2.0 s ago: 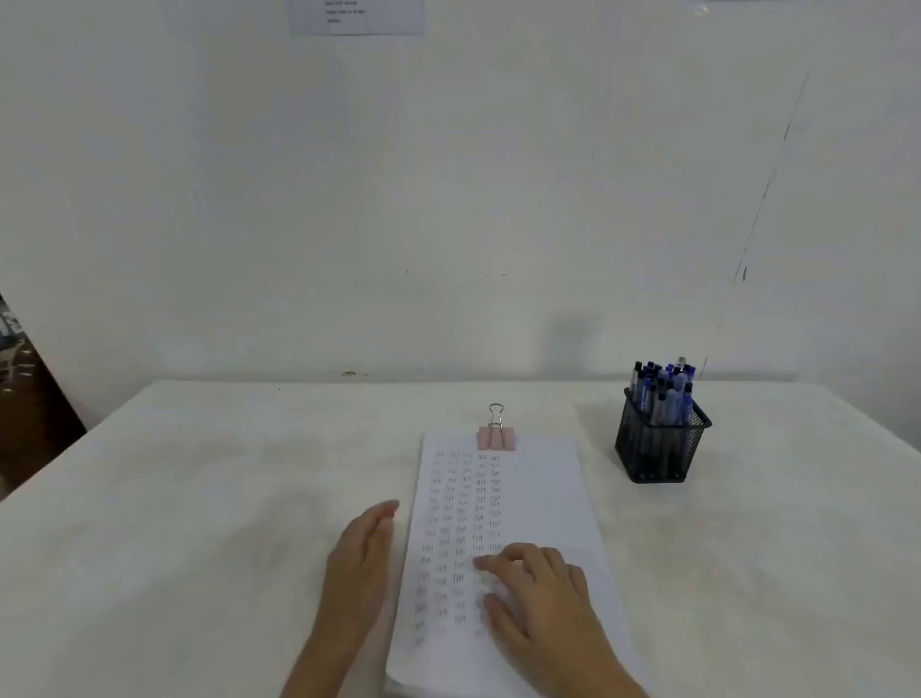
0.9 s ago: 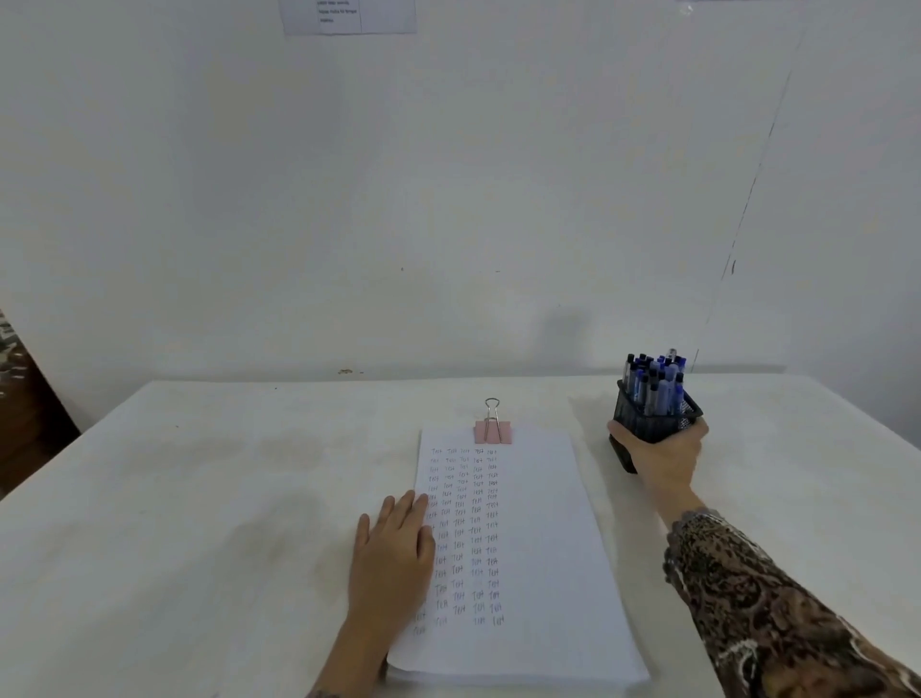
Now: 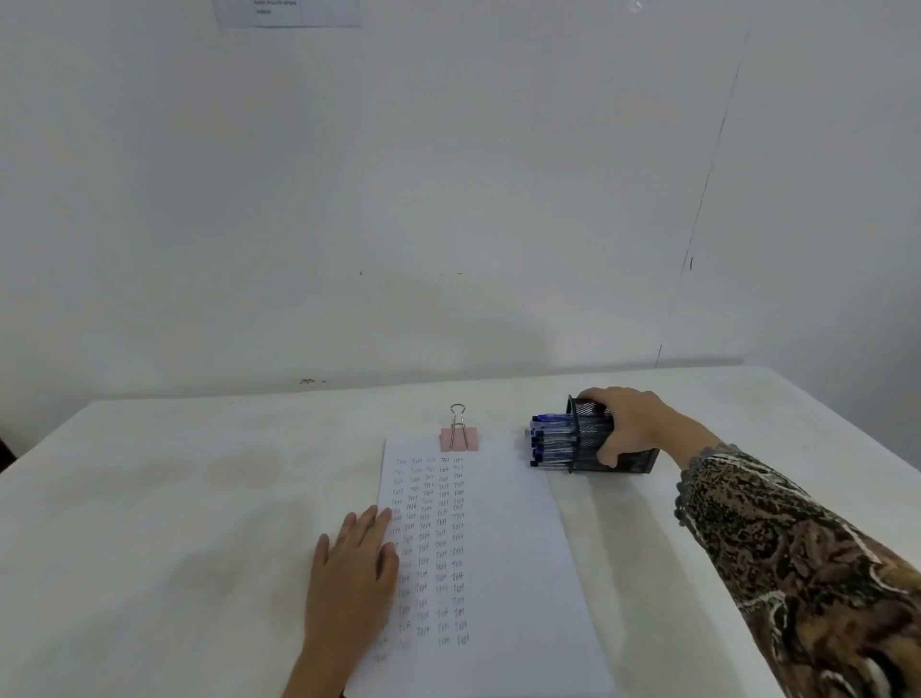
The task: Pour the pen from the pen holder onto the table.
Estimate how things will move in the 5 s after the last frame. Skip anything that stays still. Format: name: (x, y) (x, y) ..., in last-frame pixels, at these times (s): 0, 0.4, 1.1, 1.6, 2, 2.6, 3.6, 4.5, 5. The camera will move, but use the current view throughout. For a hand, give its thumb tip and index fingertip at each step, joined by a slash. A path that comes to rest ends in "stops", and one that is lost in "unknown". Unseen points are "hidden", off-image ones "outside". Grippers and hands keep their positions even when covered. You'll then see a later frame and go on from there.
black mesh pen holder: (612, 436) (615, 433) (634, 441) (656, 446) (681, 449) (725, 452) (704, 424) (689, 422) (689, 422)
bunch of blue and black pens: (567, 439) (570, 441) (577, 447) (584, 449) (593, 456) stops
right hand: (604, 465)/(576, 403) (613, 455)/(572, 396) (642, 456)/(588, 401) (662, 463)/(611, 404) (691, 466)/(635, 406) (725, 472)/(692, 407) (659, 431)/(739, 418) (647, 440)/(725, 424) (569, 504)/(567, 485)

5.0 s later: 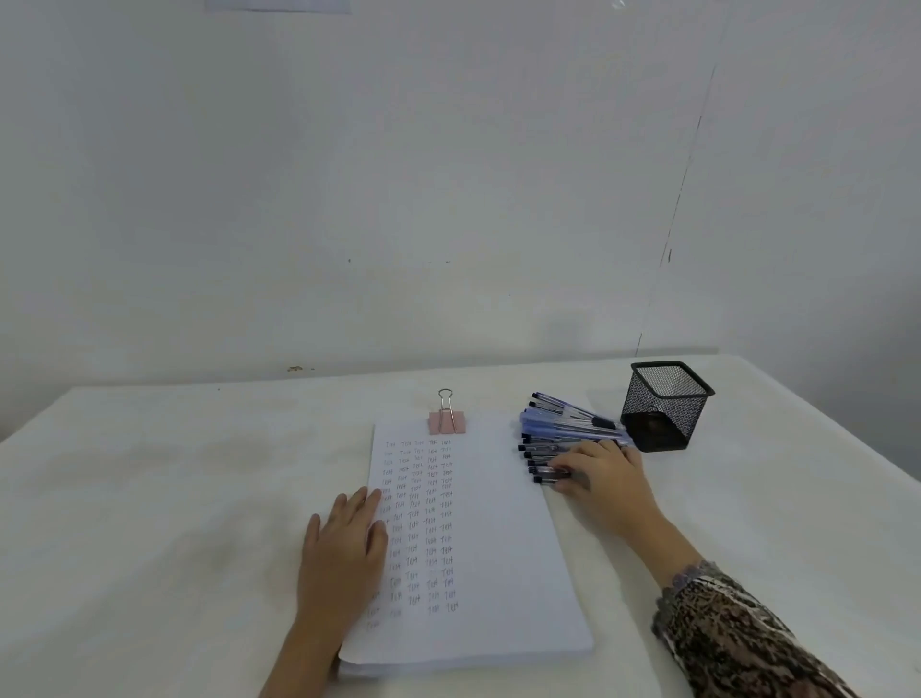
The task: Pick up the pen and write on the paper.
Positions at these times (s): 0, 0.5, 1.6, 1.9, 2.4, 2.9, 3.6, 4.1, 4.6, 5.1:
clear pen with black grip: hidden (582, 421) (509, 410) (510, 417) (498, 420) (502, 419) (499, 419) (500, 419) (505, 418) (481, 411)
left hand: (373, 517)/(373, 480) (373, 514)/(375, 480) (377, 494)/(377, 451) stops
right hand: (552, 482)/(550, 464) (574, 415)/(567, 415) (470, 414)/(484, 407) (475, 430)/(492, 422) (464, 428)/(481, 428) (464, 427)/(485, 426) (465, 429)/(484, 427) (466, 429)/(486, 426) (472, 430)/(489, 426) (482, 382)/(462, 390)

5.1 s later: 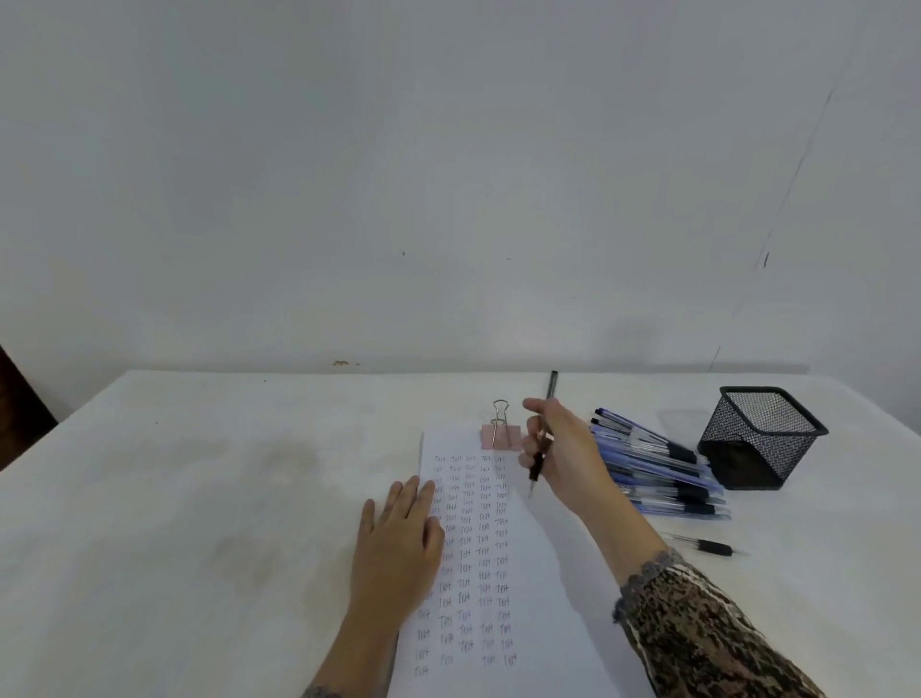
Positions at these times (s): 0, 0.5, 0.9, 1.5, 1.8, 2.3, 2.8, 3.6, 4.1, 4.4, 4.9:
bunch of blue and black pens: (656, 466) (656, 466) (656, 466) (644, 467) (640, 455) (647, 451) (649, 463) stops
clear pen with black grip: (544, 432) (573, 525) (710, 607) (677, 650) stops
clear pen with black grip: (624, 497) (624, 497) (624, 497) (624, 497) (624, 497) (624, 497) (633, 555) (591, 479) (568, 433) (566, 440) (552, 442)
right hand: (548, 400)/(525, 408) (561, 485)/(540, 494) (696, 565)/(693, 547) (652, 546)/(643, 523) (641, 492)/(630, 493) (633, 497)/(632, 485) (595, 508)/(597, 498) (635, 418)/(606, 448) (536, 418)/(545, 421) (527, 452)/(553, 449) (522, 448)/(542, 454)

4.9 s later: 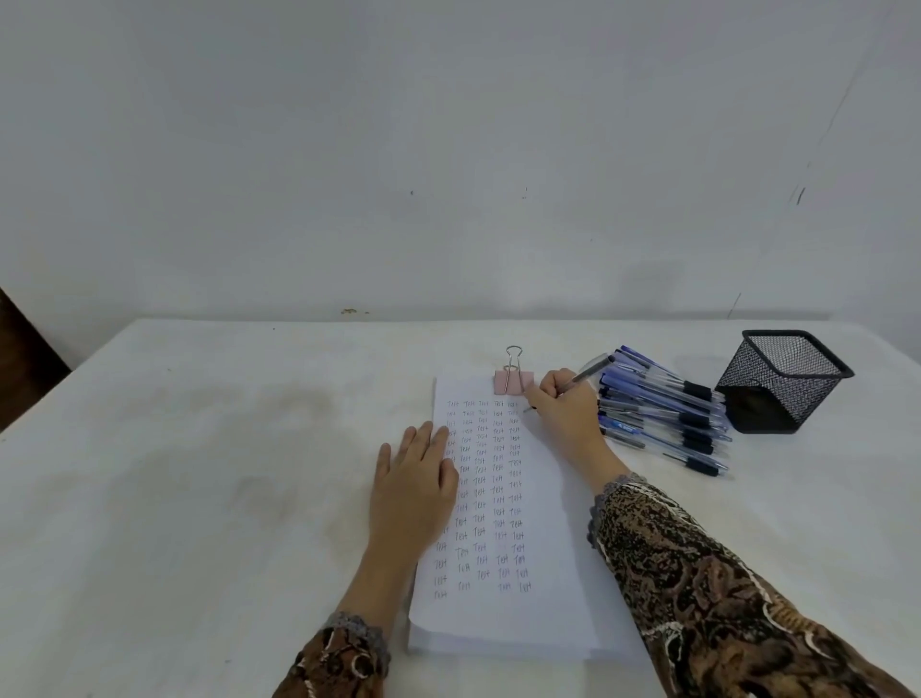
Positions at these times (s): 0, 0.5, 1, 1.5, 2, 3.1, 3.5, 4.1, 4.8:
clear pen with black grip: (570, 383) (572, 383) (576, 382) (590, 370) (552, 427) (701, 524) stops
clear pen with black grip: hidden hidden hidden hidden hidden (653, 449) (660, 434) (728, 377) (619, 388)
right hand: (535, 392)/(557, 398) (535, 392)/(558, 397) (538, 392)/(562, 399) (551, 364)/(567, 376) (552, 389)/(530, 398) (687, 458)/(678, 459) (664, 441)/(660, 439) (728, 321)/(709, 369) (634, 364)/(583, 360)

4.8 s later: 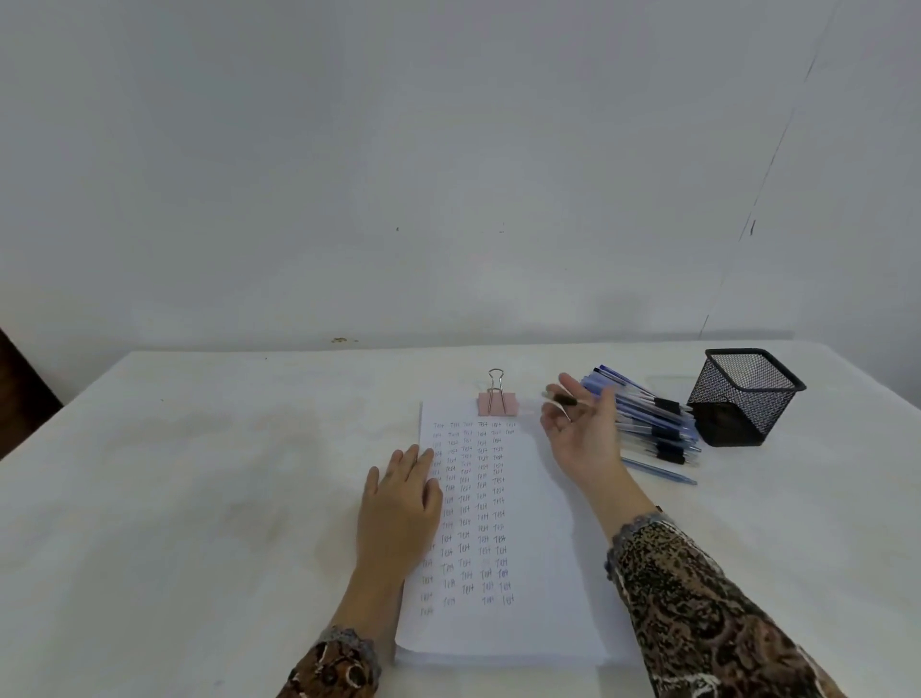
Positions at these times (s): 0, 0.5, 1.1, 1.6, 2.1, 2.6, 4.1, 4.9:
clear pen with black grip: (593, 406) (556, 407) (547, 407) (553, 408) (554, 408) (541, 410) (687, 567) (682, 551)
right hand: (607, 383)/(559, 381) (519, 420)/(547, 416) (518, 422)/(542, 421) (523, 420)/(545, 421) (525, 421)/(548, 421) (543, 382)/(529, 401) (632, 530)/(666, 528) (624, 453)/(618, 446)

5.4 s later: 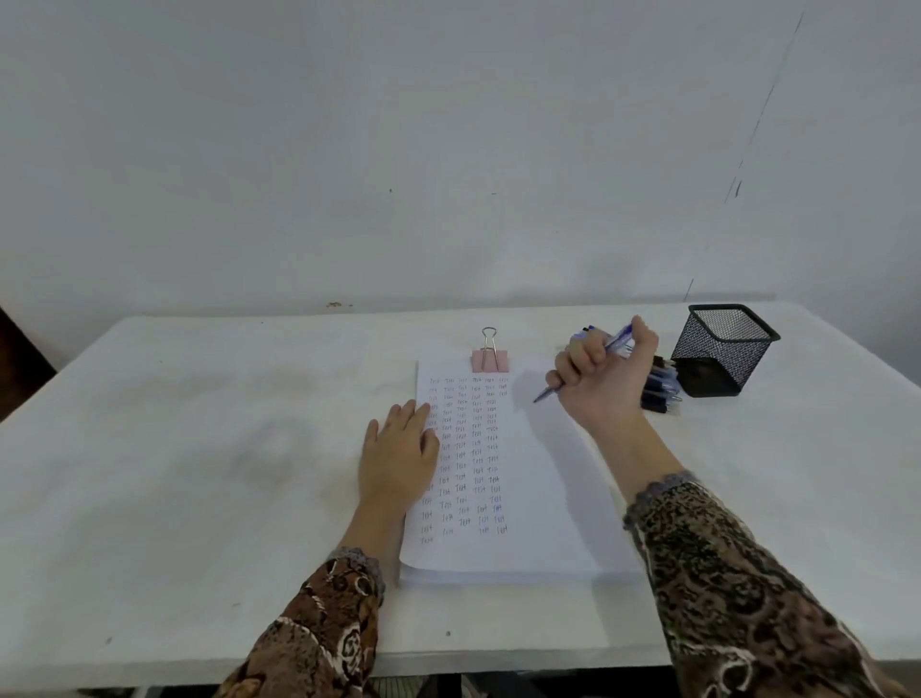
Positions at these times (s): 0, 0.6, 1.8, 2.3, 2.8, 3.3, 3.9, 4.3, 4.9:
blue pen: (587, 361) (549, 365) (545, 372) (549, 373) (560, 371) (538, 397) (695, 450) (687, 489) (687, 489)
clear pen with black grip: (621, 394) (621, 394) (621, 394) (621, 394) (621, 394) (621, 394) (621, 394) (621, 394) (620, 331)
right hand: (630, 318)/(605, 363) (523, 359)/(536, 360) (517, 386)/(538, 384) (520, 384)/(541, 385) (531, 358)/(549, 370) (545, 368)/(534, 372) (661, 401)/(673, 426) (673, 424)/(674, 432) (608, 329)/(597, 329)

